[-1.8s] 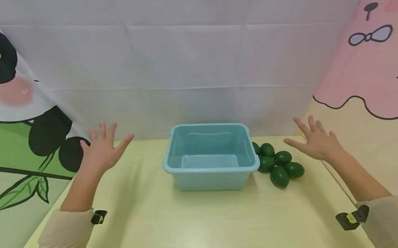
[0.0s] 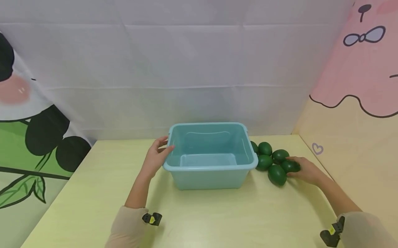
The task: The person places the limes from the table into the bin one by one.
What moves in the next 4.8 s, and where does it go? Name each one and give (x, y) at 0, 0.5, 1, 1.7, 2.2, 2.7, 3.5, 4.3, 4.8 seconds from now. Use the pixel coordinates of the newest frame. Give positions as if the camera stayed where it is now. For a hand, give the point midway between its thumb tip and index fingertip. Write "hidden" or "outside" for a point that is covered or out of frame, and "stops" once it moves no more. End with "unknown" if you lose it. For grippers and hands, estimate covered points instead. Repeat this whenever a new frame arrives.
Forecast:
dark green lime: (290, 166) (292, 166) (294, 159) (284, 151) (284, 147) (298, 151) (271, 135) (254, 133) (242, 134)
right hand: (279, 166) (281, 166) (281, 158) (273, 151) (274, 147) (288, 151) (262, 135) (245, 133) (233, 134)

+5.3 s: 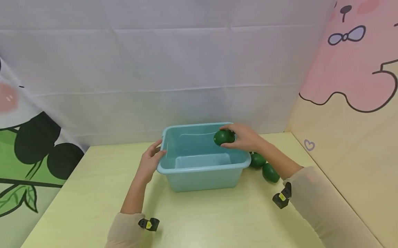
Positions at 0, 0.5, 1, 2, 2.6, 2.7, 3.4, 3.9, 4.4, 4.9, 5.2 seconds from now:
dark green lime: (225, 138) (214, 145) (208, 151) (182, 161) stops
right hand: (215, 138) (206, 146) (199, 151) (206, 150) (216, 143) (219, 142) (252, 145) (272, 157) (284, 168) (288, 172) (288, 173)

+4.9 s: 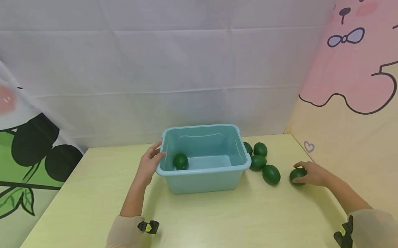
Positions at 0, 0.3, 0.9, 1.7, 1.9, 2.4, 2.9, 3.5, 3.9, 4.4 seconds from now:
dark green lime: (298, 176) (298, 176) (293, 162) (286, 152) (285, 151) (282, 147) (277, 144) (270, 138) (264, 136) (254, 136)
right hand: (287, 174) (286, 175) (282, 161) (275, 152) (273, 151) (270, 148) (265, 143) (258, 138) (252, 136) (242, 135)

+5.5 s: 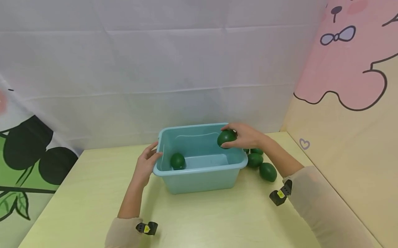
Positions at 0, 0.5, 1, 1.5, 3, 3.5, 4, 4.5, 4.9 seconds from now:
dark green lime: (227, 138) (217, 144) (206, 148) (197, 166) hidden hidden hidden hidden hidden
right hand: (216, 138) (206, 143) (196, 148) (193, 148) (221, 133) (239, 138) (251, 151) (254, 160) (256, 164)

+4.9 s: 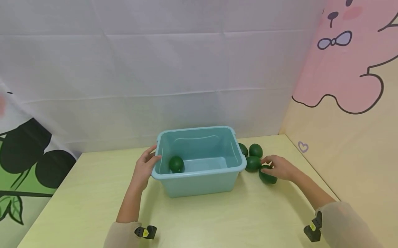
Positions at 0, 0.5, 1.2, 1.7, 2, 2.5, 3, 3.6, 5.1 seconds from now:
dark green lime: (268, 175) (269, 171) (269, 166) (269, 160) (268, 157) (264, 153) (261, 148) (255, 139) (242, 131)
right hand: (255, 167) (258, 169) (259, 166) (258, 161) (257, 158) (255, 154) (252, 149) (247, 140) (232, 132)

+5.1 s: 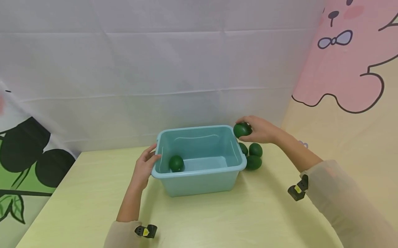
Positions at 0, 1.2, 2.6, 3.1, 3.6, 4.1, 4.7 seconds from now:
dark green lime: (243, 130) (220, 135) (206, 146) (202, 147) (199, 151) (205, 160) (205, 160)
right hand: (232, 131) (211, 136) (197, 147) (192, 149) stops

